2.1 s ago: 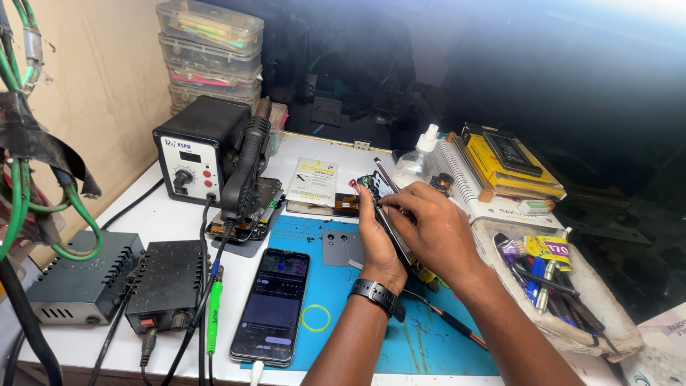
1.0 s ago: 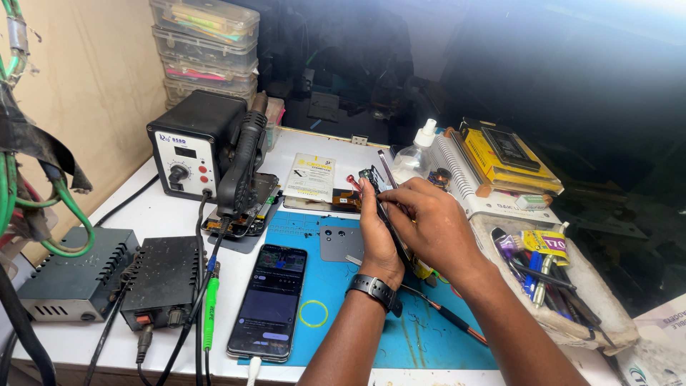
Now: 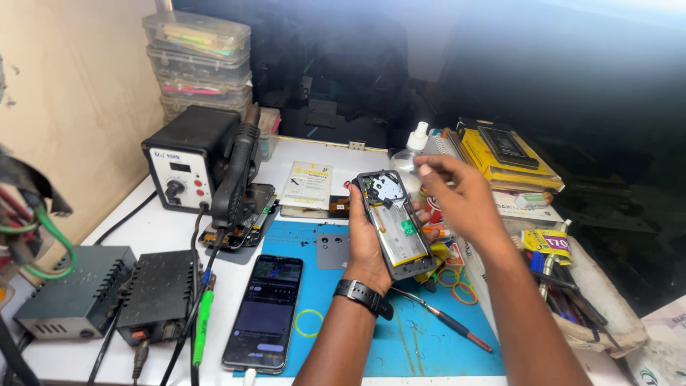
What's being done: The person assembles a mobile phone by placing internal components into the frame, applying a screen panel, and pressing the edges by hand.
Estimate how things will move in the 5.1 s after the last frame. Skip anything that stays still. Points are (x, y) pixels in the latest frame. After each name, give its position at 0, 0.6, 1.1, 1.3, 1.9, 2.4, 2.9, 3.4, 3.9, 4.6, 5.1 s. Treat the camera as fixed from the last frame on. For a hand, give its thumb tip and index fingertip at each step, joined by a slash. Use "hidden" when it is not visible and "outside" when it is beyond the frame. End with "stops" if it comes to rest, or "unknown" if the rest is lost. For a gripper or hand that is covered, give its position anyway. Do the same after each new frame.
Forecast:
black smartphone with open back and labelled screen film: (396, 224) (403, 232) (390, 228) (395, 229) (402, 230) (400, 228) (405, 231) (406, 230) (411, 237) stops
left hand: (346, 187)/(409, 187) (368, 186)/(427, 194) (349, 188)/(402, 191) (356, 185)/(407, 192) (369, 186)/(407, 187) (368, 183)/(412, 187) (376, 185)/(416, 191) (378, 187)/(415, 191) (397, 185)/(437, 198) (394, 186)/(433, 195) (375, 187)/(422, 192)
right hand: (421, 168)/(412, 158) (427, 189)/(413, 183) (405, 216)/(408, 187) (393, 246)/(391, 202) (386, 214)/(407, 192) (395, 223)/(396, 191) (389, 227)/(399, 187) (391, 218)/(400, 187) (406, 229)/(407, 190) (402, 218)/(403, 189) (401, 222)/(399, 192)

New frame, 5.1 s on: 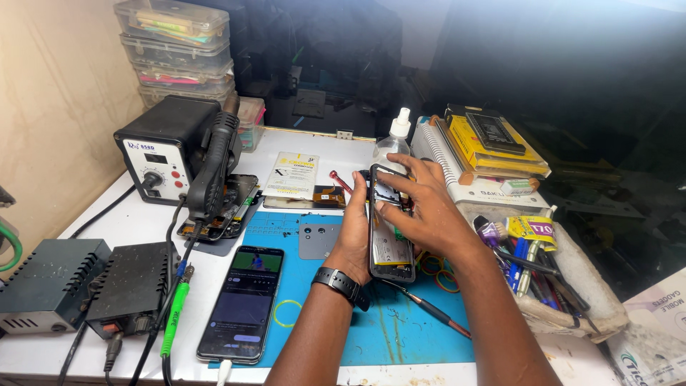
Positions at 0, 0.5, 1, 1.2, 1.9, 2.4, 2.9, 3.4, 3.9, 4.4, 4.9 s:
black smartphone with open back and labelled screen film: (391, 224) (387, 219) (386, 219) (385, 219) (374, 209) (328, 180) (325, 181) (325, 179) (389, 200) (398, 197) (385, 202)
left hand: (354, 175)/(404, 179) (349, 173)/(397, 173) (343, 172)/(397, 178) (341, 172)/(397, 178) (366, 187)/(396, 176) (312, 167)/(340, 145) (310, 170)/(339, 141) (319, 172)/(339, 139) (400, 202)/(405, 206) (409, 203)/(413, 194) (383, 195)/(421, 179)
right hand: (381, 210)/(380, 180) (376, 205)/(373, 179) (383, 201)/(381, 164) (380, 203)/(385, 161) (397, 179)/(398, 151) (372, 186)/(386, 222) (368, 191)/(376, 228) (346, 230)/(362, 237) (407, 162)/(408, 147) (423, 159)/(429, 159) (445, 143)/(415, 152)

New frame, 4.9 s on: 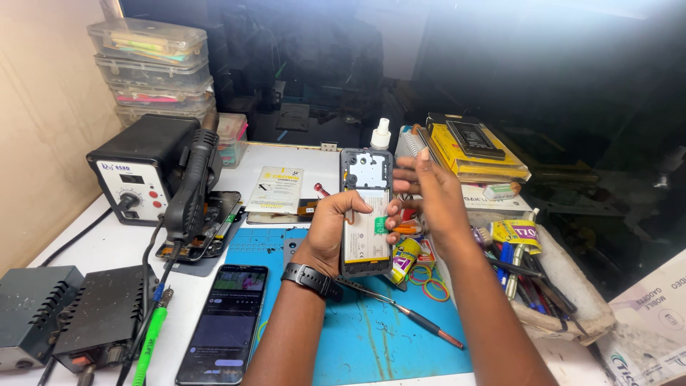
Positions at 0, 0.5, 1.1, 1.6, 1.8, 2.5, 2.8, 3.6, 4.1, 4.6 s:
black smartphone with open back and labelled screen film: (367, 212) (376, 217) (382, 229) (305, 207) (304, 208) (303, 205) (303, 197) (318, 178) (335, 182) (363, 195)
left hand: (364, 206)/(402, 187) (376, 212)/(407, 209) (399, 231)/(407, 239) (294, 191)/(310, 181) (296, 191)/(313, 182) (299, 188)/(308, 190) (304, 166)/(314, 174) (333, 168)/(330, 156) (357, 182)/(355, 167) (388, 206)/(382, 178)
right hand: (424, 150)/(396, 161) (408, 158)/(390, 182) (404, 167)/(393, 150) (348, 239)/(322, 197) (347, 230)/(323, 200) (329, 233)/(321, 203) (334, 224)/(327, 201) (349, 201)/(341, 184) (384, 178)/(392, 149) (378, 179)/(385, 153)

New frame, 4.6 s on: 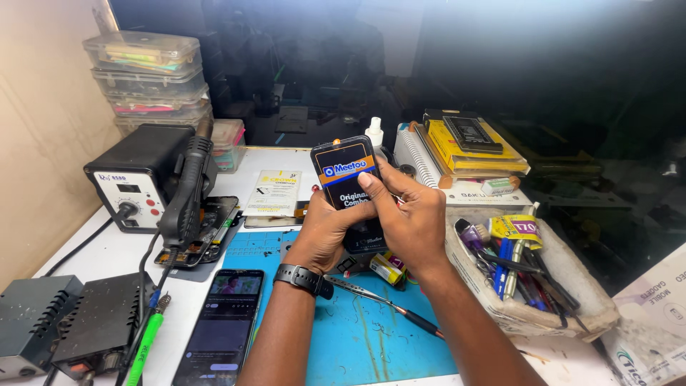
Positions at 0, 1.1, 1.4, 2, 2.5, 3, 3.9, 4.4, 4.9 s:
black smartphone with open back and labelled screen film: (353, 195) (363, 207) (367, 210) (369, 199) (365, 201) (364, 203) (323, 178) (293, 184) (291, 183)
left hand: (378, 204)/(372, 177) (383, 221)/(380, 187) (391, 226)/(388, 190) (388, 210)/(386, 197) (373, 208)/(374, 200) (375, 206)/(374, 199) (348, 177)/(343, 155) (316, 166)/(307, 155) (317, 167)/(307, 156)
right hand: (365, 179)/(372, 152) (370, 175)/(376, 148) (372, 176)/(386, 143) (366, 184)/(391, 132) (362, 201)/(365, 162) (367, 194)/(368, 176) (366, 179)/(365, 166) (362, 181)/(352, 180) (357, 185)/(351, 184)

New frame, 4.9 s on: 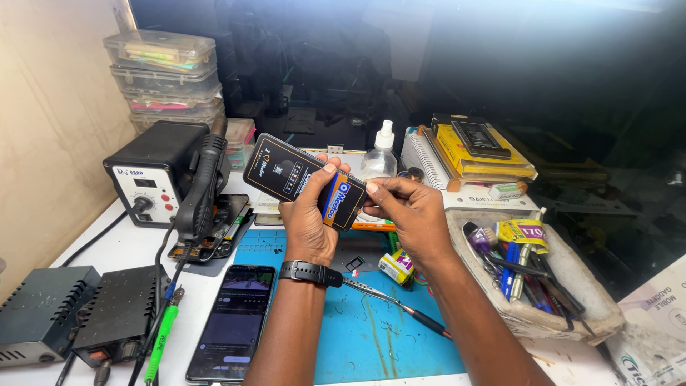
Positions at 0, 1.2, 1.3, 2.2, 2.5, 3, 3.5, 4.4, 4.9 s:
black smartphone with open back and labelled screen film: (305, 182) (324, 189) (328, 190) (376, 193) (376, 196) (376, 203) (381, 198) (377, 192) (374, 202)
left hand: (331, 167)/(322, 157) (335, 176)/(334, 164) (342, 179)/(340, 167) (395, 209)/(392, 202) (395, 205)/(392, 196) (392, 211)/(389, 204) (393, 208)/(390, 194) (386, 211)/(387, 193) (400, 212)/(397, 197)
right hand: (370, 186)/(363, 185) (344, 209)/(349, 182) (351, 203)/(353, 178) (377, 183)/(386, 152) (377, 189)/(384, 172) (374, 194)/(373, 181) (368, 207)/(402, 144) (367, 216)/(408, 140) (390, 188)/(389, 172)

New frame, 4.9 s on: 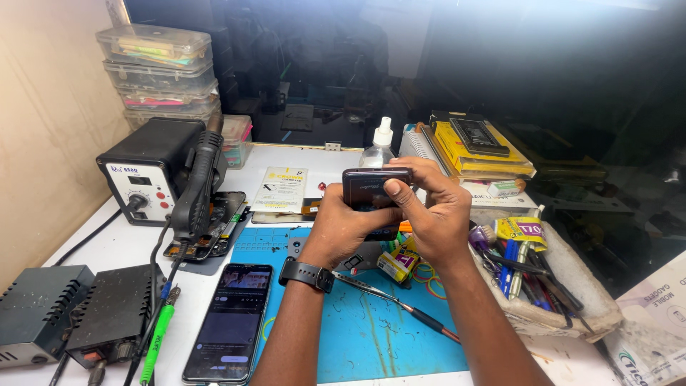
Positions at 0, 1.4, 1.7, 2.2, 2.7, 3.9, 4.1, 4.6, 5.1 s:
black smartphone with open back and labelled screen film: (374, 200) (295, 186) (300, 185) (335, 182) (366, 252) (333, 278) (334, 279) (332, 276) (328, 276)
left hand: (400, 211)/(397, 196) (298, 159)/(294, 154) (298, 160)/(297, 153) (305, 161)/(323, 159) (346, 208)/(354, 198) (327, 249)/(329, 239) (327, 249)/(329, 239) (316, 242)/(319, 234) (301, 245)/(310, 231)
right hand: (390, 186)/(390, 170) (362, 199)/(355, 188) (347, 209)/(347, 191) (366, 195)/(373, 180) (394, 234)/(390, 209) (342, 247)/(343, 242) (343, 245)/(342, 240) (335, 243)/(335, 236) (376, 242)/(346, 236)

